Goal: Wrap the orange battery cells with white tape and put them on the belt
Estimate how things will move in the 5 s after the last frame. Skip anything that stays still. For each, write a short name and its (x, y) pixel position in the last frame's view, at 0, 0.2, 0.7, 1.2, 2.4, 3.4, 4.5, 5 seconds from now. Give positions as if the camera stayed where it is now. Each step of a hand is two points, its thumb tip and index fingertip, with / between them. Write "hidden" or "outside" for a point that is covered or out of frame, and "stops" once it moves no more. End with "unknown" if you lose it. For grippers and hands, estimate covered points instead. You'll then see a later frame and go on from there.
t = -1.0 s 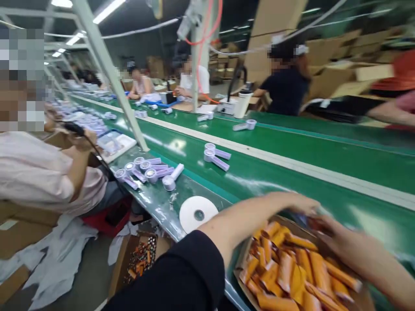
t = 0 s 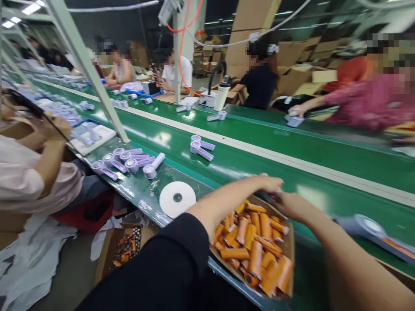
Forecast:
white tape roll: (178, 199) (178, 199) (174, 197) (182, 210) (190, 216) (199, 221) (183, 208) (183, 208)
orange battery cell: (294, 206) (307, 211) (354, 229) stops
orange battery cell: hidden hidden hidden hidden (259, 245) (286, 260) hidden hidden
lavender fan housing: (267, 194) (281, 190) (343, 218) stops
lavender fan housing: (201, 151) (201, 151) (201, 151) (201, 151) (201, 151) (201, 151) (201, 151) (247, 177)
left hand: (282, 192)/(280, 194) (262, 191)/(263, 185) (168, 216)/(174, 202) (170, 220)/(183, 221) (177, 228)/(192, 224) (196, 238)/(216, 235) (235, 169)/(237, 168) (236, 172)/(239, 173)
right hand: (273, 200)/(272, 203) (287, 203)/(283, 198) (210, 233)/(212, 221) (178, 260)/(187, 251) (246, 238)/(240, 222) (254, 245)/(257, 233) unknown

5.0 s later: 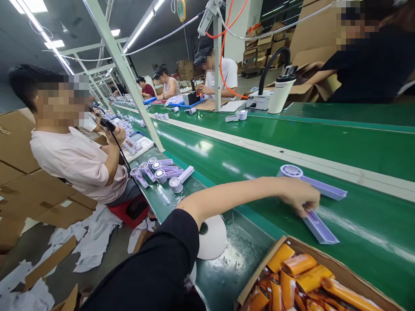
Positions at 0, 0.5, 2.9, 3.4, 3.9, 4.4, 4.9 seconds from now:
white tape roll: (209, 234) (209, 234) (177, 206) (211, 246) (213, 255) (211, 264) (214, 270)
lavender fan housing: (314, 221) (322, 217) outside stops
left hand: (297, 202)/(304, 204) (313, 199)/(310, 198) (174, 237)/(175, 218) (186, 274)/(198, 251) (189, 280)/(204, 261) (187, 272)/(214, 289) (189, 275)/(216, 298)

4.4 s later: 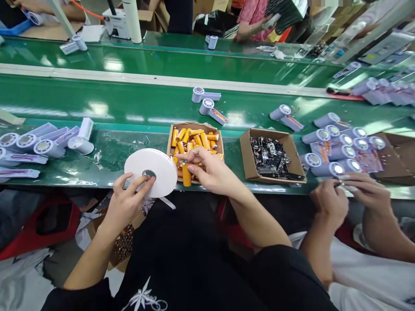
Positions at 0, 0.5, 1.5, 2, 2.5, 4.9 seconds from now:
white tape roll: (150, 173) (153, 173) (132, 165) (132, 165) (132, 165) (120, 154)
orange battery cell: (186, 173) (186, 172) (231, 165) (230, 159) (228, 151) (214, 111)
lavender fan housing: (206, 95) (206, 95) (206, 95) (189, 107) (172, 118) (207, 108)
right hand: (188, 167)/(190, 164) (183, 174)/(182, 161) (224, 171)/(232, 161) unknown

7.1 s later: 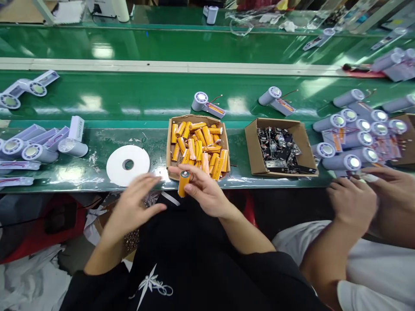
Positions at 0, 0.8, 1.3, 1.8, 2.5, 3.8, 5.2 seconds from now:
white tape roll: (128, 165) (128, 165) (128, 165) (128, 165) (128, 165) (130, 163) (163, 178)
orange battery cell: (184, 183) (187, 187) (188, 193) (191, 202) (187, 195) (203, 183) (200, 171)
left hand: (160, 199)/(161, 177) (191, 201)/(189, 189) (198, 205)/(185, 201) (197, 214)/(183, 210) (184, 203)/(183, 215) (122, 185)/(132, 176) (150, 195)/(169, 186)
right hand: (183, 186)/(173, 166) (191, 188)/(187, 185) unknown

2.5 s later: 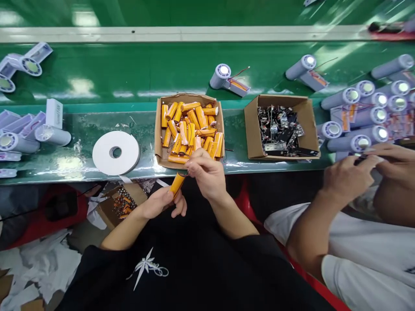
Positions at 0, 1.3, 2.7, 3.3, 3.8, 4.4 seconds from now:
white tape roll: (115, 153) (117, 152) (151, 167) (120, 155) stops
orange battery cell: (177, 184) (192, 171) (190, 158) (227, 122) (216, 136) (214, 136)
lavender fan housing: (35, 59) (35, 59) (35, 59) (35, 59) (59, 57) (139, 84)
left hand: (173, 192)/(174, 204) (112, 175)/(122, 166) (141, 184)/(158, 175) (127, 180)/(129, 160) (90, 74)/(73, 61) (136, 91)/(138, 92)
right hand: (187, 168)/(182, 170) (186, 172)/(191, 154) (185, 158)/(187, 143) (229, 122)/(244, 109) (212, 139)/(222, 128) (211, 137)/(221, 125)

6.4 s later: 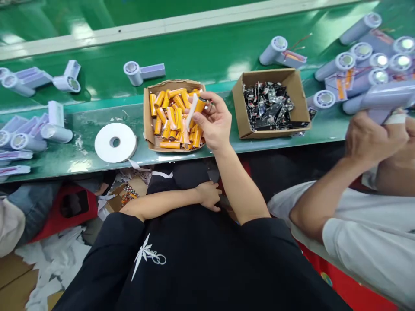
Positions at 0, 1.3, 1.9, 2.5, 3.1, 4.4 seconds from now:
white tape roll: (115, 143) (115, 143) (115, 143) (115, 143) (115, 143) (119, 129)
orange battery cell: (196, 110) (186, 34) (167, 64) (169, 80) (177, 77) (184, 66)
lavender fan housing: (143, 73) (150, 74) (156, 73) (160, 73) (169, 69) (175, 65)
left hand: (222, 212)/(220, 203) (155, 90)/(156, 83) (159, 74)/(160, 76) (167, 71)/(167, 72) (171, 65)/(172, 65) (130, 152)/(118, 131)
right hand: (191, 115)/(199, 99) (180, 47)/(192, 18) (165, 72)/(162, 65) (167, 87)/(165, 83) (181, 82)/(180, 80) (168, 122)/(172, 117)

